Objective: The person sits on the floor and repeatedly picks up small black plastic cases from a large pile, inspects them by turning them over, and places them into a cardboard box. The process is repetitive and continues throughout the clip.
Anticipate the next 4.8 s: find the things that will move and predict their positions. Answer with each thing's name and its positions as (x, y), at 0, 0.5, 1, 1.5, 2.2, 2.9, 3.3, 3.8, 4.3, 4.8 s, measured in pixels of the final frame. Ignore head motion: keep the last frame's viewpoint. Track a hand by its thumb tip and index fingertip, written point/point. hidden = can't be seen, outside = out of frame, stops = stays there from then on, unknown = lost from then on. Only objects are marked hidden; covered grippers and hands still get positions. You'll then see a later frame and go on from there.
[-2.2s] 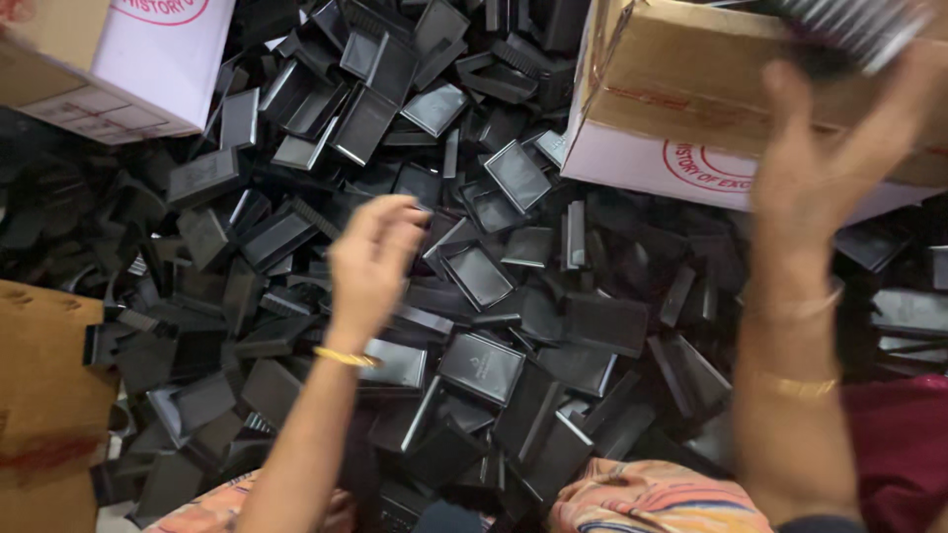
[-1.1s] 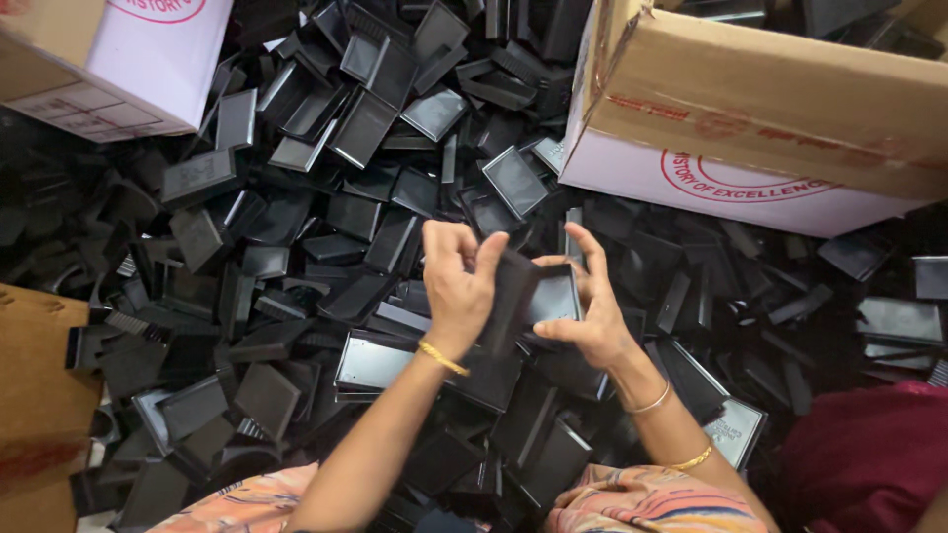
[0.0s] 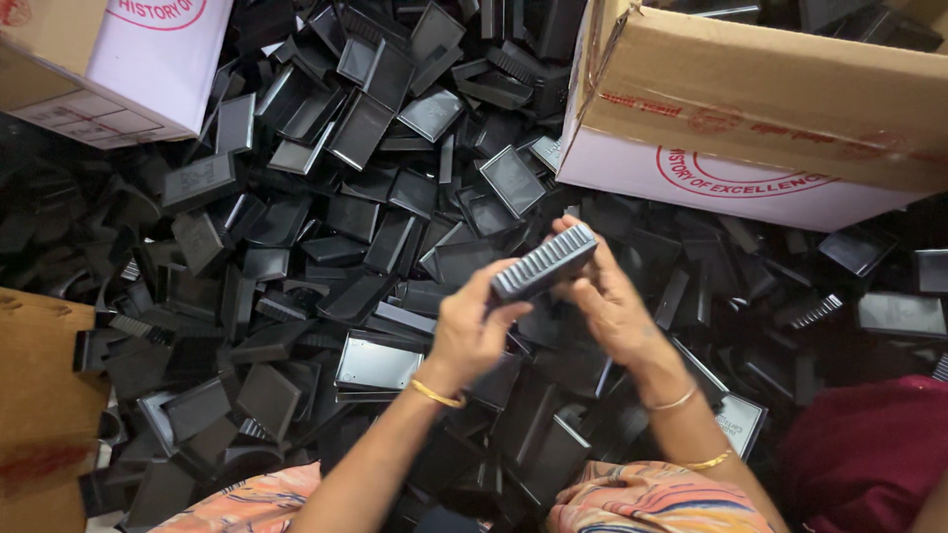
black plastic case: hidden hidden (448, 233) (449, 235) (392, 257) (442, 265) (558, 293) (561, 274) hidden hidden
left hand: (534, 307)/(522, 259) (447, 219)/(437, 214) (463, 247)/(444, 230) (452, 250)/(443, 224) (404, 267)/(379, 229) (465, 297)/(431, 243) (554, 341)/(542, 273) (542, 313)/(534, 261) (504, 254)/(499, 251) (519, 267)/(503, 251)
right hand: (586, 271)/(573, 236) (620, 206)/(621, 156) (504, 280)/(483, 243) (522, 333)/(508, 303) (549, 285)/(537, 250) (593, 279)/(589, 218) (597, 315)/(576, 249) (595, 287)/(586, 241) (586, 214)/(604, 188) (524, 323)/(528, 292)

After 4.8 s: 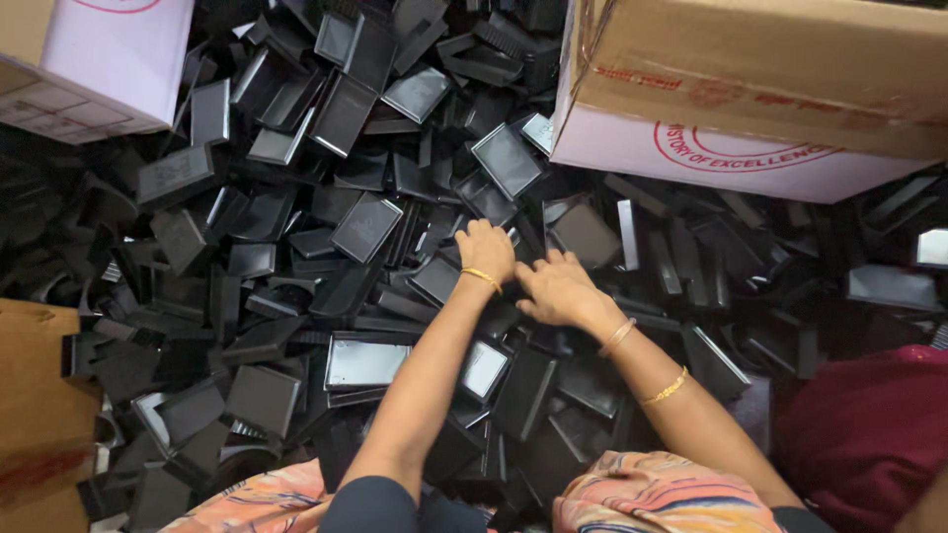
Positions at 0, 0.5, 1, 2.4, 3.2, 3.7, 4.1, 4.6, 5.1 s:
black plastic case: (584, 235) (583, 255) (580, 275) hidden hidden hidden hidden hidden hidden
black plastic case: hidden hidden hidden (562, 238) (611, 216) (629, 219) (574, 259) (565, 263) (583, 246)
left hand: (515, 252)/(499, 235) (524, 295)/(517, 265) (564, 277)/(561, 225) (509, 252)/(509, 207) (489, 175)/(473, 136) (484, 227)/(503, 212) (584, 292)/(569, 235) (558, 313)/(559, 245) (550, 271)/(545, 227)
right hand: (522, 308)/(526, 276) (605, 293)/(629, 269) (606, 305)/(606, 228) (626, 170)/(651, 155) (589, 247)/(625, 183) (624, 247)/(642, 183) (572, 262)/(579, 206) (593, 285)/(596, 199) (611, 254)/(604, 218)

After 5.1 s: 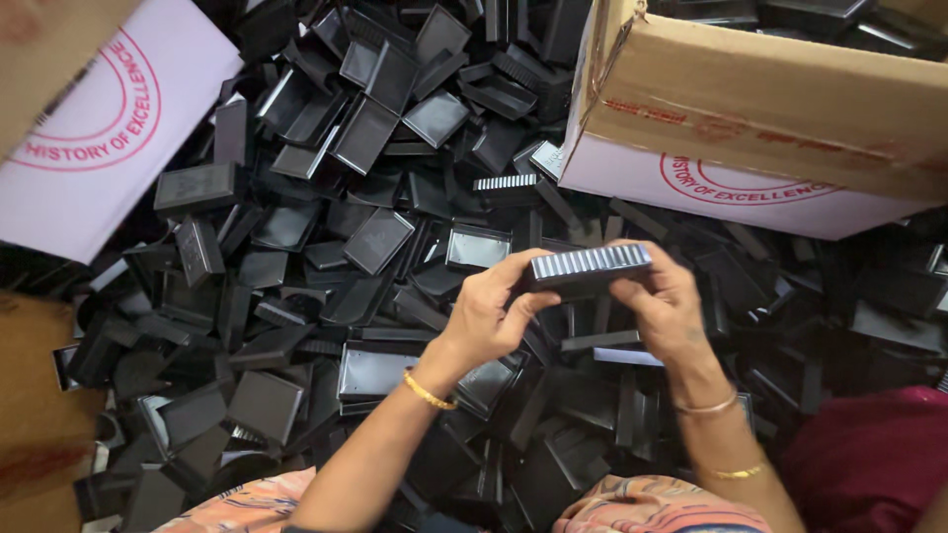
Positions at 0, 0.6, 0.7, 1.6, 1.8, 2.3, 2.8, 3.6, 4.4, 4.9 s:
black plastic case: hidden (372, 126) (376, 133) (539, 256) (551, 269) (577, 270) (591, 266) hidden hidden hidden
black plastic case: hidden hidden hidden hidden hidden hidden hidden (523, 240) (528, 252) (535, 265)
left hand: (554, 292)/(551, 249) (392, 151)/(361, 96) (394, 167)/(363, 105) (511, 220)/(511, 207) (558, 254)/(542, 222) (581, 315)/(570, 256) (610, 336)/(584, 232) (467, 185)/(470, 172) (545, 288)/(506, 247) (556, 290)/(534, 252)
right hand: (614, 278)/(609, 243) (506, 222)/(507, 164) (497, 228)/(501, 173) (600, 228)/(569, 213) (595, 248)/(558, 227) (628, 295)/(602, 236) (640, 275)/(614, 230) (522, 266)/(524, 234) (530, 305)/(542, 217) (544, 294)/(555, 218)

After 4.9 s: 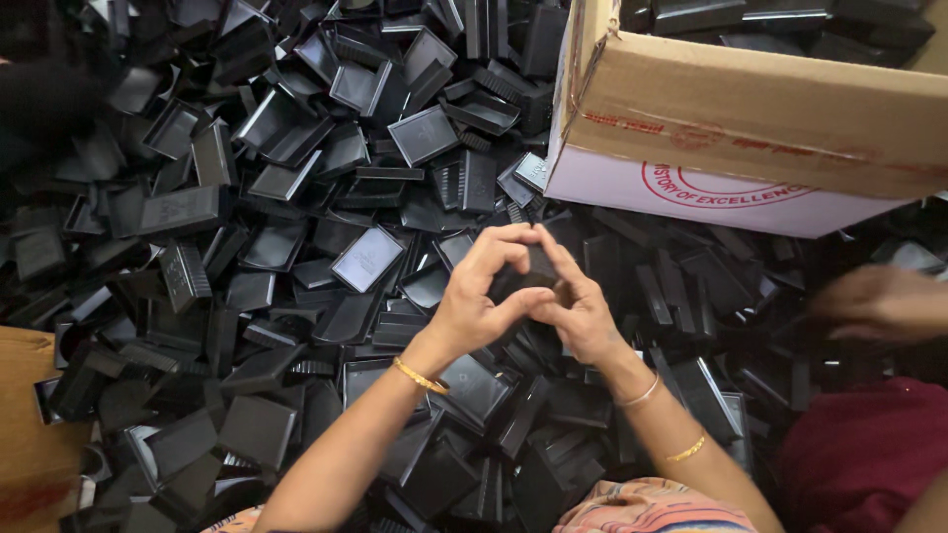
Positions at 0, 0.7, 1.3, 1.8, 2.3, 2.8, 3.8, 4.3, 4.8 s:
black plastic case: hidden hidden hidden (460, 235) (532, 273) (572, 274) hidden hidden hidden
black plastic case: hidden hidden hidden hidden hidden hidden (543, 240) (526, 236) (542, 260)
left hand: (546, 300)/(523, 263) (434, 178)/(436, 161) (372, 246)/(366, 217) (391, 285)/(362, 238) (513, 321)/(515, 257) (559, 340)/(561, 268) (467, 200)/(464, 168) (443, 231)/(428, 199) (546, 301)/(541, 240)
right hand: (535, 303)/(543, 228) (796, 56)/(872, 0) (475, 176)/(489, 161) (455, 268)/(475, 238) (549, 306)/(586, 226) (600, 279)/(627, 217) (547, 282)/(549, 261) (539, 278)/(542, 228) (562, 278)/(583, 203)

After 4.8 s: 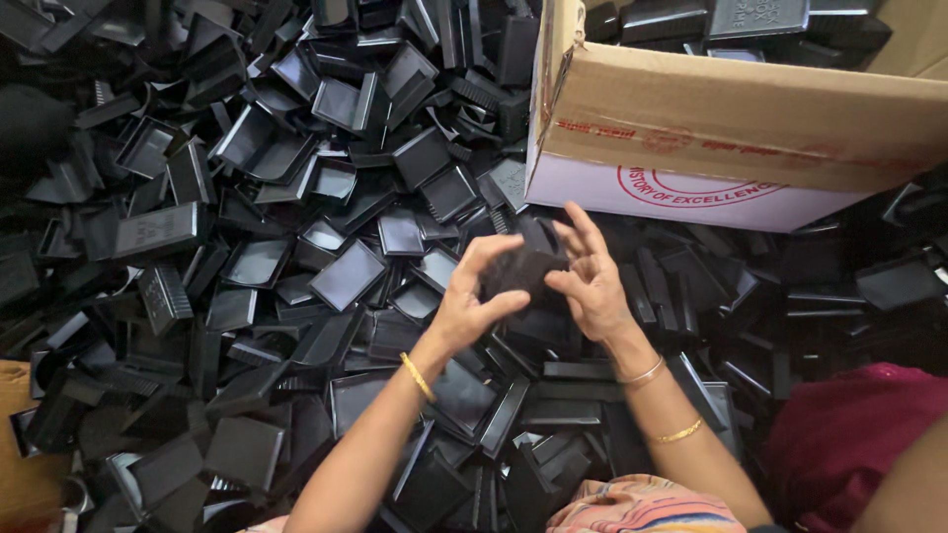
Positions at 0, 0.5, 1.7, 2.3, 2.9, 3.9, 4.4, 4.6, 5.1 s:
black plastic case: hidden hidden hidden (473, 235) (610, 232) (521, 261) (528, 268) (541, 264) hidden
left hand: (531, 304)/(523, 244) (544, 314)/(538, 254) (465, 173)/(468, 149) (402, 238)/(402, 215) (419, 244)/(425, 229) (524, 301)/(505, 250) (536, 317)/(527, 262) (527, 313)/(508, 259) (402, 171)/(400, 148)
right hand: (546, 281)/(563, 206) (568, 283)/(585, 201) (493, 195)/(505, 168) (479, 270)/(469, 208) (634, 218)/(636, 186) (571, 270)/(548, 226) (553, 284)/(555, 226) (579, 263)/(563, 215) (626, 139)/(644, 117)

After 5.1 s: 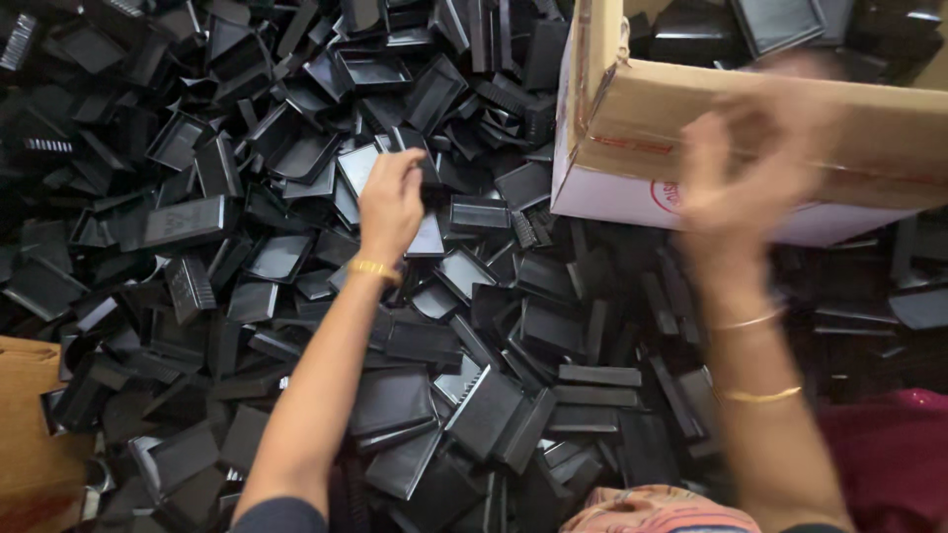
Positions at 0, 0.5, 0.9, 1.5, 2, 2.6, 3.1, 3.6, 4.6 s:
black plastic case: (480, 215) (484, 232) (493, 264) (515, 274) hidden hidden hidden hidden hidden
black plastic case: hidden hidden hidden hidden hidden (524, 300) (563, 291) (615, 283) (593, 300)
left hand: (427, 174)/(427, 151) (429, 193)/(423, 173) (468, 301)/(474, 250) (511, 323)/(510, 267) (434, 209)/(424, 181) (505, 245)/(515, 228) (536, 229)/(536, 225) (509, 245)/(500, 203) (567, 368)/(570, 291)
right hand: (660, 153)/(681, 131) (493, 262)/(495, 237) (509, 294)/(517, 234) (545, 294)/(564, 218) (700, 142)/(735, 112) (531, 330)/(519, 296) (561, 316)/(571, 266) (621, 293)/(644, 235) (609, 320)/(608, 236)

